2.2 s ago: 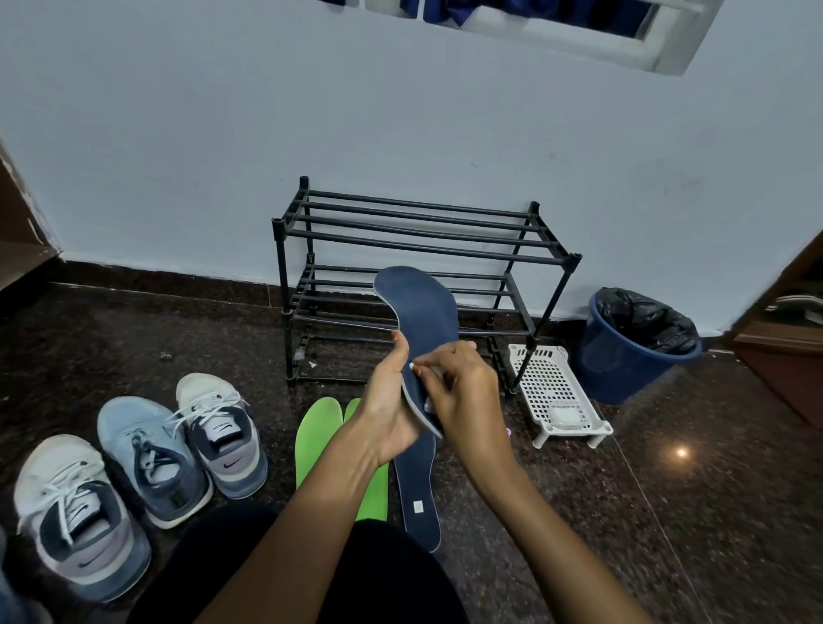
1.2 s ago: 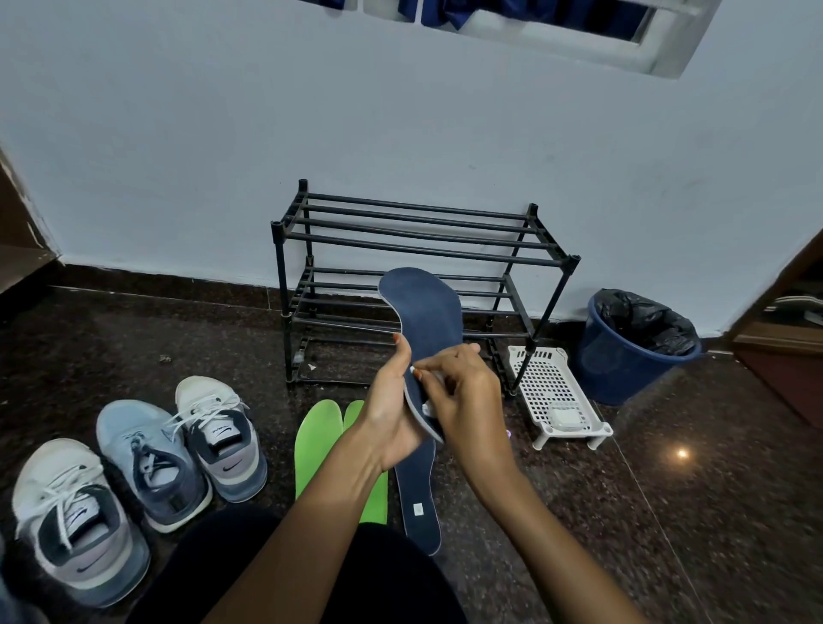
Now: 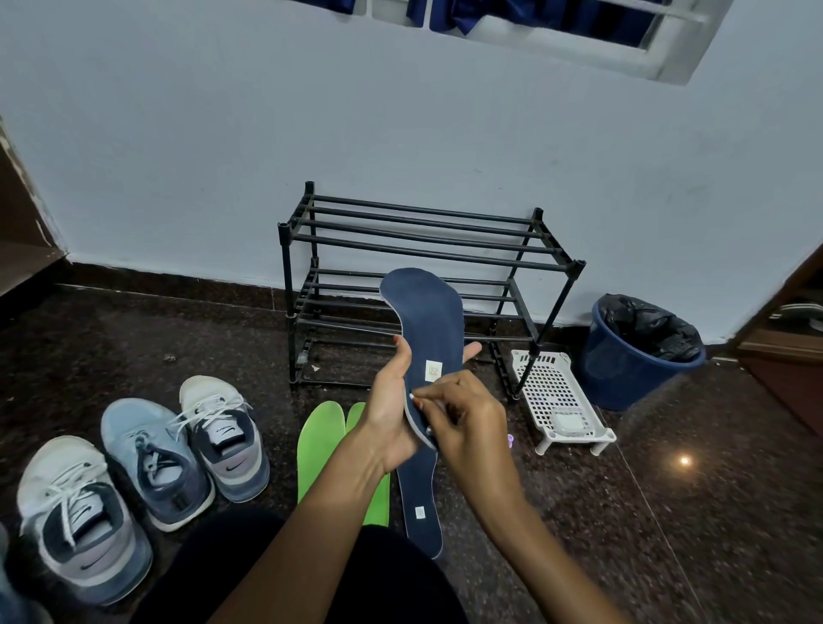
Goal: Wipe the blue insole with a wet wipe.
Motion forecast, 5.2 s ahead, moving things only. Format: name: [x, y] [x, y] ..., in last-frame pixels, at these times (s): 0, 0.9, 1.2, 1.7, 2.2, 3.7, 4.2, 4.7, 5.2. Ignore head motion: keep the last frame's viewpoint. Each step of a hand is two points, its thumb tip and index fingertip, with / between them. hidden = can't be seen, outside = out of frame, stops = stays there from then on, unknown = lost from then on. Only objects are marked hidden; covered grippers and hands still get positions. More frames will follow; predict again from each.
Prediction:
navy blue insole: [432, 342] [429, 335] [420, 333] [427, 337] [427, 340] [414, 333] stops
white wet wipe: [413, 398] [419, 400] [408, 421] [411, 404] [412, 394] [409, 430] [410, 425] [434, 372] [440, 358]
left hand: [405, 333]/[475, 353] [401, 330]/[471, 343] [394, 325]/[466, 338] [395, 329]/[469, 338] [398, 329]/[473, 342] [387, 321]/[460, 327] [385, 321]/[460, 326] [414, 331]/[460, 338] [430, 347]/[451, 347]
right hand: [420, 398]/[410, 393] [424, 400]/[417, 398] [417, 420]/[407, 417] [415, 408]/[408, 401] [419, 396]/[412, 391] [412, 429]/[401, 424] [414, 426]/[403, 423] [443, 373]/[434, 367] [451, 359]/[441, 355]

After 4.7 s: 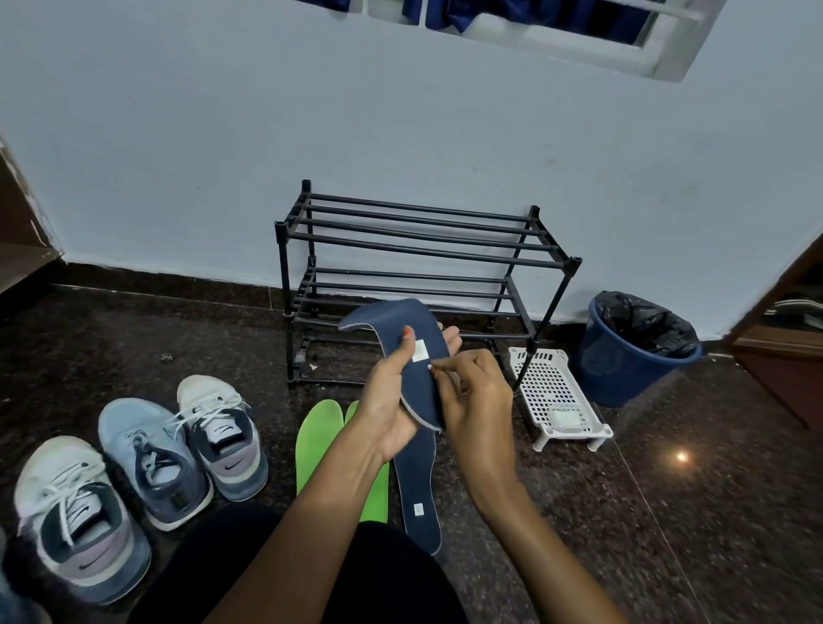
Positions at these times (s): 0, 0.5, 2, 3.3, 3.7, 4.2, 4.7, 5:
navy blue insole: [414, 332] [415, 334] [406, 334] [396, 323] [399, 327] [393, 326] [415, 317] [413, 314]
white wet wipe: [431, 368] [437, 355] [440, 345] [416, 381] [437, 363] [445, 375] [455, 361] [435, 385]
left hand: [411, 328]/[456, 334] [427, 344]/[447, 344] [419, 342]/[438, 346] [409, 337]/[435, 340] [411, 338]/[435, 339] [406, 332]/[443, 341] [430, 341]/[458, 342] [413, 335]/[460, 347]
right hand: [440, 370]/[431, 363] [448, 355]/[438, 351] [446, 359]/[441, 355] [423, 390]/[422, 391] [444, 377]/[437, 368] [450, 386]/[444, 374] [458, 365]/[451, 352] [444, 396]/[434, 385]

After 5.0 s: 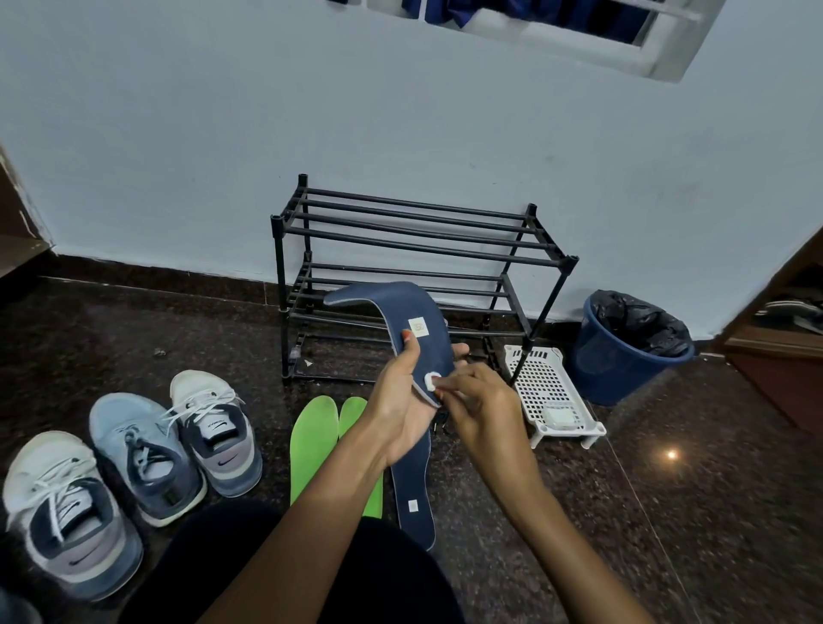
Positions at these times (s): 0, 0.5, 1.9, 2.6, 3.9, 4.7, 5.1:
white wet wipe: [432, 381] [431, 391] [431, 385] [441, 365] [438, 382] [447, 370] [440, 396]
right hand: [440, 392]/[431, 381] [440, 400]/[430, 392] [442, 393]/[428, 381] [449, 371]/[439, 364] [445, 384]/[435, 377] [455, 373]/[445, 367] [447, 404]/[437, 394]

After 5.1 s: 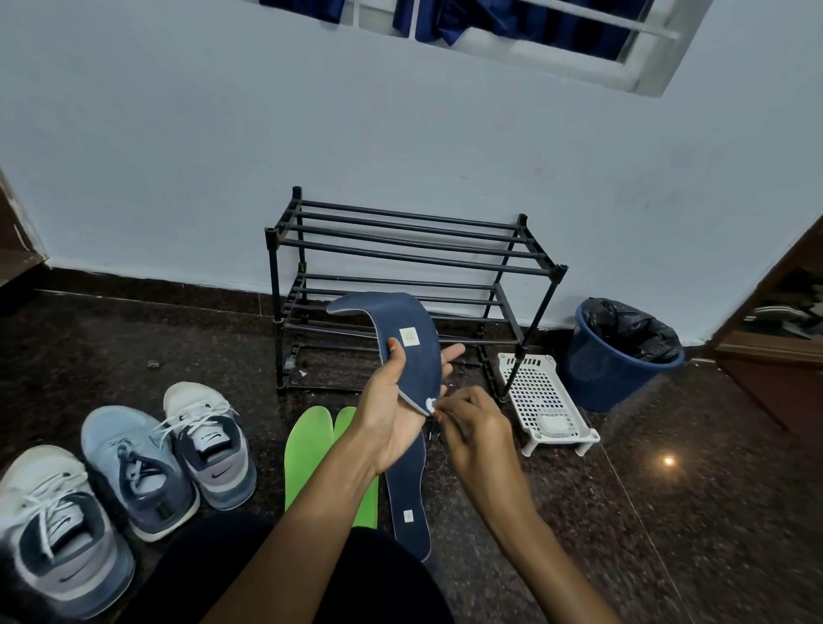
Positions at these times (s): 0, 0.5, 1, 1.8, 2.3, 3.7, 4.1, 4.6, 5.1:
navy blue insole: [403, 319] [419, 331] [423, 330] [408, 360] [427, 357] [454, 366] [516, 356] [501, 428] [466, 492]
white wet wipe: [432, 405] [426, 375] [420, 370] [415, 402] [413, 376] [478, 368] [559, 373] [530, 445] [487, 502]
left hand: [397, 339]/[442, 341] [403, 342]/[458, 357] [394, 342]/[460, 358] [372, 323]/[442, 337] [388, 338]/[454, 358] [418, 332]/[477, 356] [496, 329]/[513, 331] [487, 421]/[488, 407] [453, 490]/[450, 478]
right hand: [439, 413]/[429, 403] [436, 380]/[425, 373] [428, 378]/[420, 367] [418, 406]/[415, 399] [419, 381]/[410, 374] [482, 375]/[464, 352] [528, 365]/[540, 359] [510, 441]/[518, 435] [479, 503]/[479, 498]

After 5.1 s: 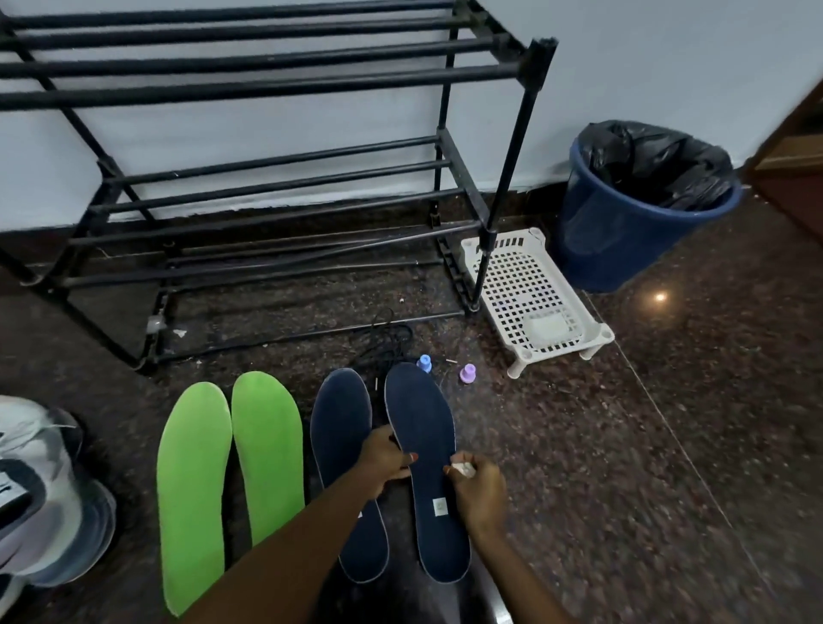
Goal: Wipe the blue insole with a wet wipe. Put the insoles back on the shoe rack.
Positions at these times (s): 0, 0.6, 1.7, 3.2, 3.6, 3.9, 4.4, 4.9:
navy blue insole: [431, 463] [423, 462] hidden [422, 444] stops
white wet wipe: [463, 468] [456, 450] [701, 228] hidden hidden hidden hidden hidden
left hand: [414, 461]/[410, 440] [400, 451]/[402, 436] [639, 237]/[662, 236] [448, 314]/[478, 315] [200, 412]/[207, 424] [163, 488]/[172, 486] [190, 516]/[180, 496] [185, 531]/[179, 519]
right hand: [452, 471]/[451, 466] [446, 465]/[436, 449] [706, 220]/[711, 212] [510, 318]/[493, 301] [369, 401]/[361, 385] [306, 479]/[300, 472] [282, 490]/[305, 486] [275, 504]/[283, 497]

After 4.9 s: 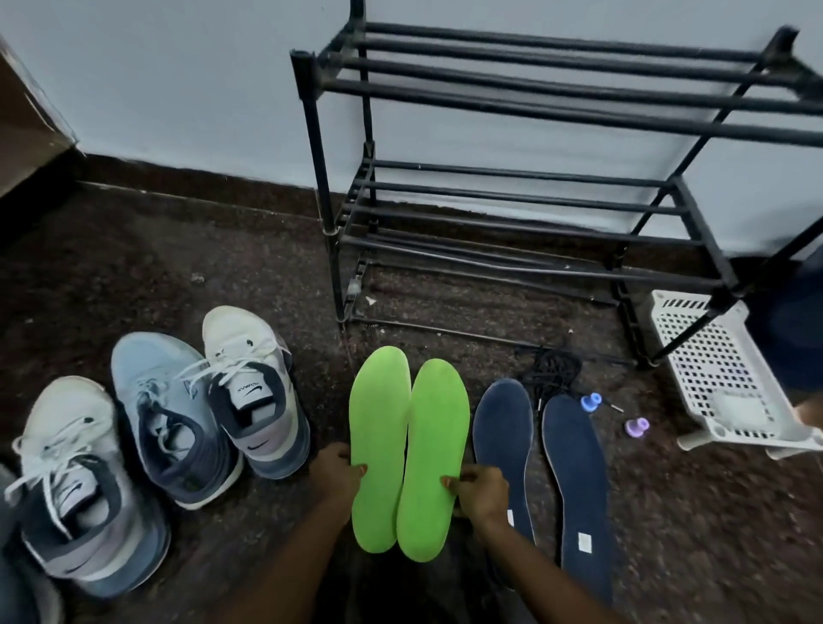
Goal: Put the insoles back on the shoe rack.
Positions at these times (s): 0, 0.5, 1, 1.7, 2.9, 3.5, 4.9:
navy blue insole: [581, 489] [581, 489] [581, 489] [581, 489] [581, 489] [580, 499] [688, 268]
navy blue insole: [505, 461] [505, 461] [505, 461] [505, 461] [505, 461] [499, 481] [559, 253]
lime green insole: [379, 446] [388, 350] [407, 240] [402, 211] [400, 202] stops
lime green insole: [433, 457] [461, 370] [484, 250] [467, 213] [475, 203] stops
left hand: [363, 475]/[356, 461] [365, 382]/[357, 368] [387, 257]/[384, 255] [386, 216]/[376, 219] [452, 311]/[459, 311] [507, 477]/[476, 473] [558, 244]/[548, 234]
right hand: [441, 482]/[446, 479] [482, 407]/[480, 408] [501, 275]/[505, 281] [476, 222]/[483, 224] [570, 338]/[574, 339] [573, 491]/[606, 491] [712, 251]/[712, 250]

